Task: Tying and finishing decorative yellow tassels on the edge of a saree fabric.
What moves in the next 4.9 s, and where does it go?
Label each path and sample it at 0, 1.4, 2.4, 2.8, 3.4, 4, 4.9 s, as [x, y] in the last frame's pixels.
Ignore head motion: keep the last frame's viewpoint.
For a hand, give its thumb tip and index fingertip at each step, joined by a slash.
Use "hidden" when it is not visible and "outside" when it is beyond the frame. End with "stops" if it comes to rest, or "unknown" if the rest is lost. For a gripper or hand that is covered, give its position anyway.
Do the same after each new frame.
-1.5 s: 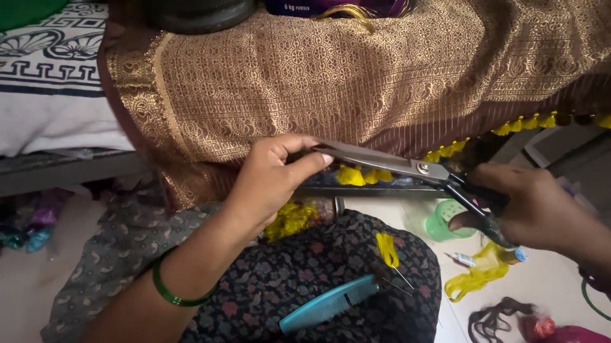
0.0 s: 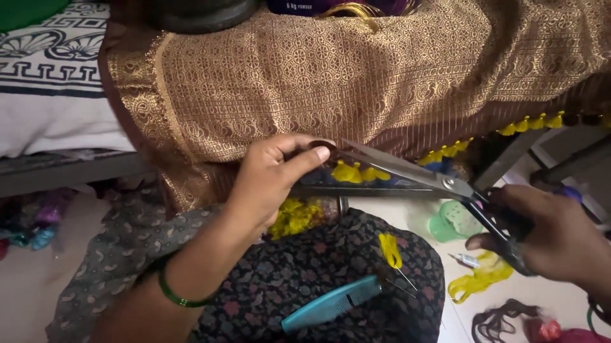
black-handled metal scissors: [455, 187] [469, 225] [382, 332] stops
left hand: [323, 155]/[330, 148] [317, 173]/[327, 153] [240, 237]/[236, 238] [246, 248]/[244, 249] [249, 253]/[245, 258] [253, 246]/[254, 243] [252, 241]/[256, 242]
right hand: [471, 248]/[490, 209] [483, 267]/[492, 242] [411, 294]/[416, 284] [411, 284]/[415, 271] [410, 294]/[416, 279] [408, 291]/[413, 277] [409, 285]/[417, 270]

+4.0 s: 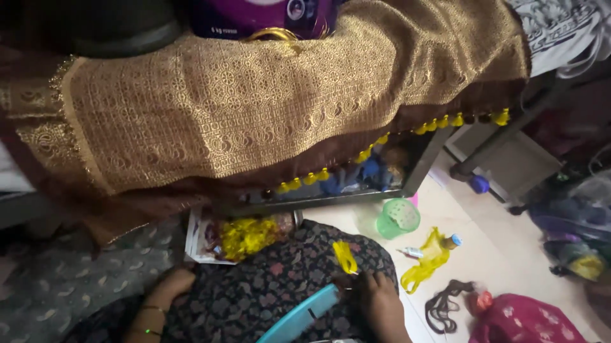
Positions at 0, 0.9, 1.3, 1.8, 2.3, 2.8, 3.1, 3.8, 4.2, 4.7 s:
needle with short yellow thread bunch: [345, 257] [345, 257] [345, 257] [345, 257] [345, 257] [345, 257] [342, 238] [351, 231] [361, 254] [367, 269]
needle with long brown thread bunch: [445, 306] [445, 306] [445, 306] [445, 306] [445, 306] [445, 306] [445, 306] [445, 306] [445, 306] [447, 281]
left hand: [203, 273]/[204, 270] [201, 268]/[206, 268] [196, 270]/[198, 263] [202, 272]/[199, 259] [191, 262]/[189, 257] [168, 243]/[163, 238] [198, 237]/[201, 232] [275, 262]/[271, 261] [268, 258]/[262, 253] [256, 265]/[252, 263]
right hand: [360, 288]/[363, 274] [360, 282]/[365, 266] [365, 281]/[366, 266] [363, 284]/[367, 270] [365, 280]/[366, 268] [362, 267]/[360, 259] [361, 260]/[359, 248] [385, 212]/[390, 212] [369, 254]/[368, 245] [432, 298]/[437, 303]

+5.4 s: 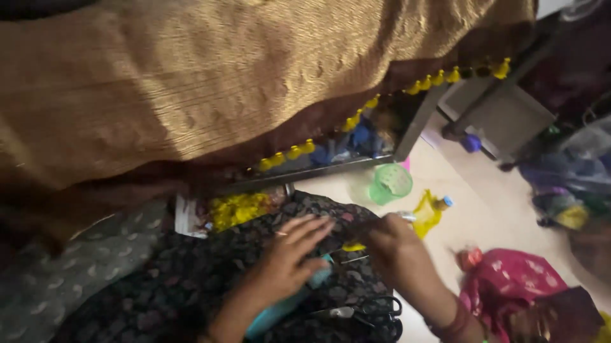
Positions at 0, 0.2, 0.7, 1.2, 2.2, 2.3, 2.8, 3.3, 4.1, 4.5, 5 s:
turquoise plastic comb: [282, 305] [282, 305] [282, 305] [282, 305] [310, 249] [402, 227] [299, 248] [313, 248] [399, 195] [364, 210] [349, 214]
needle with long brown thread bunch: [365, 232] [308, 261] [294, 241] [224, 272] [160, 252] [171, 249] [252, 221] [255, 263] [321, 222] [336, 230] [316, 246]
left hand: [317, 258]/[319, 236] [302, 267]/[302, 246] [248, 287]/[241, 297] [260, 251]/[263, 236] [206, 142]/[207, 129] [224, 150]/[224, 138] [277, 202]/[281, 189] [293, 204]/[290, 192] [305, 225]/[310, 222] [309, 245]/[306, 251] [286, 261]/[283, 269]
right hand: [375, 245]/[368, 233] [330, 257]/[332, 247] [399, 154]/[396, 156] [257, 247]/[255, 236] [344, 236]/[332, 229] [369, 203]/[351, 204] [284, 171]/[280, 157] [286, 183]/[278, 156] [411, 213]/[411, 210] [377, 228]/[378, 218] [381, 231]/[377, 221]

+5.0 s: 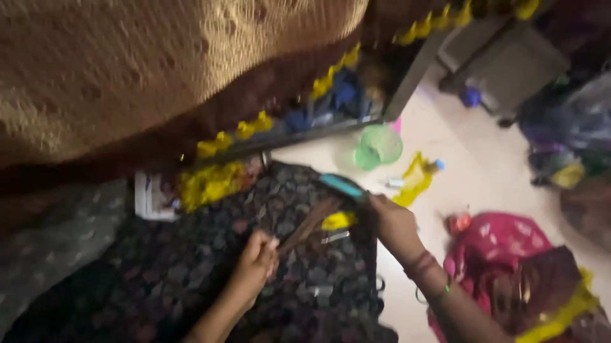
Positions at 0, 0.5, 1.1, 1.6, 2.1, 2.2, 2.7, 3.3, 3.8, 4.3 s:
turquoise plastic comb: [344, 187] [359, 174] [373, 177] [367, 163] [311, 159] [244, 233] [308, 179] [291, 209] outside outside
needle with long brown thread bunch: [307, 225] [316, 207] [307, 214] [292, 224] [254, 237] [232, 260] [239, 252] [195, 273] [212, 283] [304, 216]
left hand: [275, 239]/[272, 247] [272, 231]/[271, 237] [261, 234]/[261, 241] [247, 235]/[246, 243] [200, 279]/[202, 284] [200, 284]/[202, 291] [179, 301]/[183, 307] [102, 315]/[120, 327] [206, 292]/[209, 274] [223, 251]/[224, 246]
right hand: [378, 204]/[374, 193] [378, 194]/[379, 187] [384, 196]/[389, 194] [379, 203]/[379, 189] [331, 198]/[330, 183] [300, 243]/[296, 236] [329, 219]/[329, 209] [323, 247]/[326, 233] [229, 295]/[213, 284] [453, 128]/[448, 132]

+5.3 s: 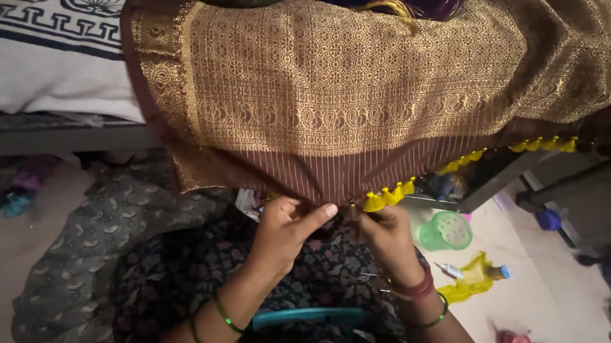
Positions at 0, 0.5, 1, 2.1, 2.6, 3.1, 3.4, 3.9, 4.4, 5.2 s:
turquoise plastic comb: [310, 317] [310, 317] [310, 317] [310, 317] [310, 317] [310, 317] [310, 317] [310, 317] [310, 317] [285, 331]
needle with long brown thread bunch: [349, 219] [346, 217] [338, 214] [370, 162] [456, 120] [340, 258] [319, 246] [318, 222] [326, 223] [330, 213]
brown and gold saree with tassels: [348, 100] [349, 97] [353, 92] [354, 93] [348, 86] [348, 93] [356, 88] [359, 96] [356, 98] [353, 90]
left hand: [331, 211]/[333, 202] [329, 207]/[334, 203] [316, 201]/[316, 217] [320, 191]/[333, 205] [322, 188]/[334, 202] [325, 208]/[333, 202] [324, 209]/[335, 216] [316, 205]/[322, 203] [328, 213]/[327, 209] [329, 192]/[331, 188]
right hand: [355, 213]/[349, 213] [347, 214]/[346, 218] [351, 215]/[354, 207] [446, 110]/[458, 108] [610, 238]/[573, 221] [367, 322]/[351, 323] [341, 263]/[330, 248] [330, 199]/[323, 204] [335, 200]/[328, 200] [320, 326]/[314, 316]

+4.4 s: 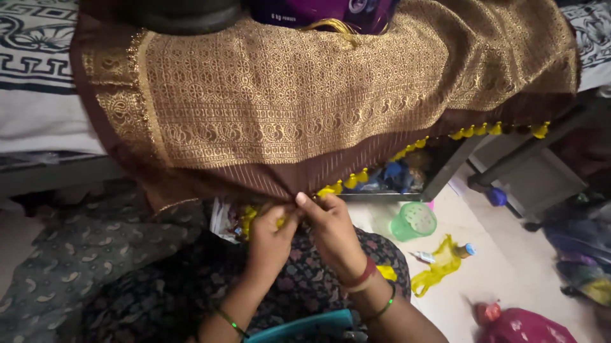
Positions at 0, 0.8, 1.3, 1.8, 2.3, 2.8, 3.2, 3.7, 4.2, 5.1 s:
turquoise plastic comb: [301, 327] [273, 334] [300, 286] [326, 228] [324, 215] [278, 319] stops
needle with long brown thread bunch: [298, 221] [300, 212] [300, 208] [292, 211] [292, 206] [298, 213] [300, 228] [301, 221] [300, 213] [303, 209]
brown and gold saree with tassels: [310, 105] [306, 99] [310, 97] [302, 100] [308, 97] [313, 91] [326, 105] [310, 100] stops
left hand: [298, 212]/[297, 208] [297, 192]/[298, 189] [299, 188]/[301, 188] [298, 191]/[302, 192] [300, 191]/[299, 197] [296, 197]/[305, 203] [303, 220]/[303, 217] [300, 201]/[306, 211] [300, 199]/[305, 200] [303, 200]/[306, 207]
right hand: [302, 199]/[297, 200] [308, 324]/[300, 316] [319, 292]/[306, 281] [341, 227]/[320, 217] [349, 223]/[326, 209] [319, 245]/[322, 221] [307, 192]/[301, 200] [309, 213]/[302, 215] [375, 14]/[375, 5] [362, 115]/[356, 113]

